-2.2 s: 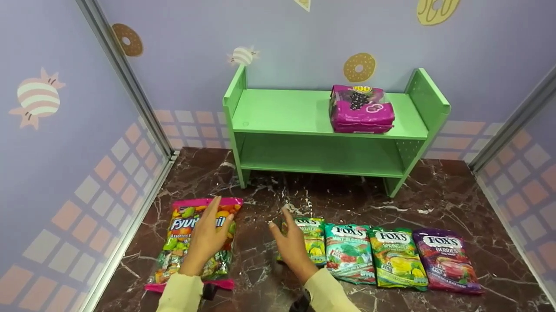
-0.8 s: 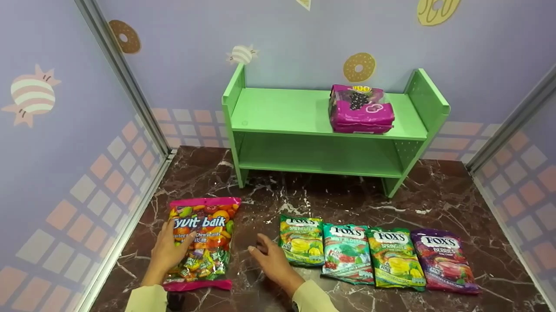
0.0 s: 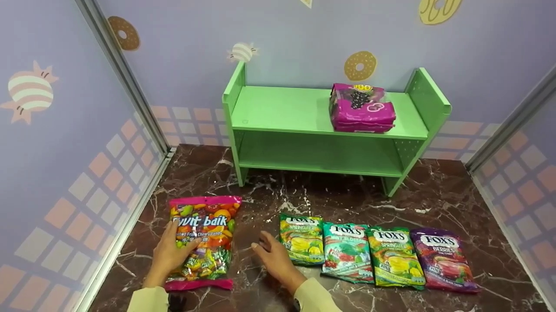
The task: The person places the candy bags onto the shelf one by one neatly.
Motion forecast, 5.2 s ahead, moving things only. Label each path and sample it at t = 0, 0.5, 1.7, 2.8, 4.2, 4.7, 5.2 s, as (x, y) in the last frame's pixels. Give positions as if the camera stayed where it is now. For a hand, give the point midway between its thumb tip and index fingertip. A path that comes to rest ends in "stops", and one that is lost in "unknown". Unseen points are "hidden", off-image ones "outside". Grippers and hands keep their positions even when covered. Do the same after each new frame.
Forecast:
large pink fruit chew candy bag: (200, 243) (214, 245) (229, 248) (228, 248) (227, 247) (231, 244) (237, 238)
left hand: (186, 225) (197, 227) (211, 230) (201, 234) (201, 231) (205, 228) (209, 223)

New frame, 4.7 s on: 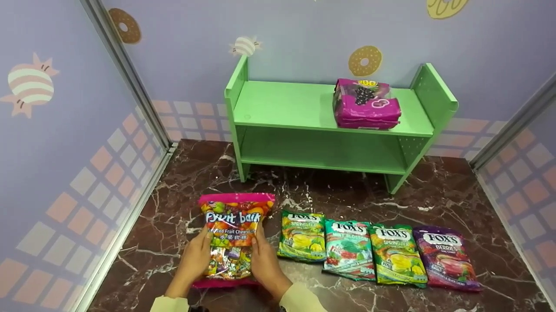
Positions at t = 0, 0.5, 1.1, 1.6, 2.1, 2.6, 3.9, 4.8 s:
large pink fruit chew candy bag: (233, 240) (239, 234) (245, 230) (249, 226) (255, 223) (259, 219) (265, 209) (269, 200)
left hand: (206, 224) (211, 219) (217, 214) (222, 209) (227, 206) (230, 202) (236, 192) (239, 183)
right hand: (254, 225) (259, 220) (267, 216) (273, 213) (278, 212) (282, 208) (289, 200) (294, 190)

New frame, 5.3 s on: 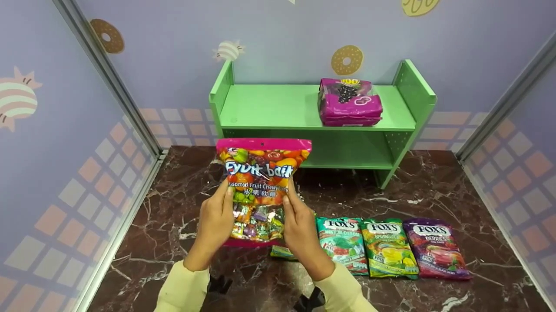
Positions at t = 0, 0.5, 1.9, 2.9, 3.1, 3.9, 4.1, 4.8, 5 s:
large pink fruit chew candy bag: (260, 192) (260, 186) (263, 168) (263, 156) (263, 153) (265, 140) (266, 137) (270, 128) (271, 125)
left hand: (227, 179) (228, 171) (232, 152) (234, 138) (233, 136) (238, 123) (240, 121) (243, 107) (244, 103)
right hand: (283, 182) (284, 175) (288, 155) (288, 141) (287, 138) (288, 123) (288, 120) (290, 114) (291, 112)

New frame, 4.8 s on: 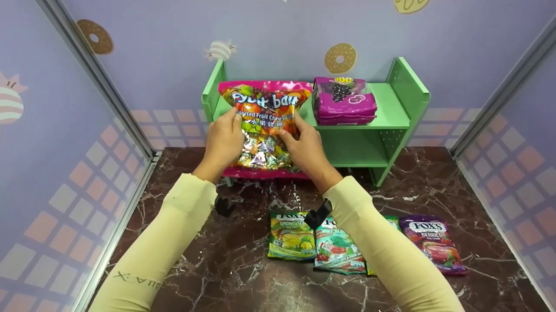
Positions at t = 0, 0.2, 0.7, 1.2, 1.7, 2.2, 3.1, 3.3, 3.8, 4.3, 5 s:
large pink fruit chew candy bag: (264, 128) (265, 126) (267, 119) (266, 113) (265, 106) (263, 103) (262, 97) (262, 96) (260, 98) (260, 102) (258, 102)
left hand: (236, 108) (237, 104) (237, 96) (236, 89) (235, 83) (234, 80) (234, 74) (236, 75) (233, 77) (232, 87) (273, 93)
right hand: (284, 115) (285, 112) (289, 105) (288, 98) (287, 89) (284, 84) (282, 77) (282, 77) (280, 79) stops

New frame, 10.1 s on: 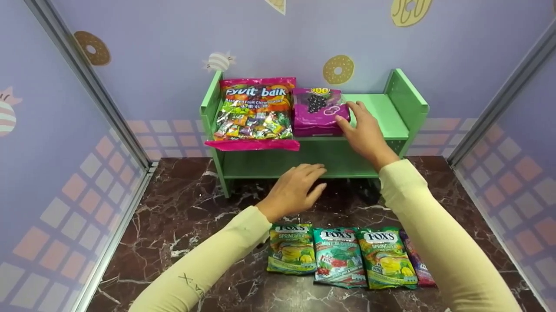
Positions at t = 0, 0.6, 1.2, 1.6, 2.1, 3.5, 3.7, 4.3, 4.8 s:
left hand: (324, 174) (328, 171) (339, 178) (349, 185) (348, 201) (334, 244) (332, 249) unknown
right hand: (338, 106) (349, 117) (374, 143) (386, 158) (388, 192) (374, 242) (371, 247) (369, 248) (367, 248)

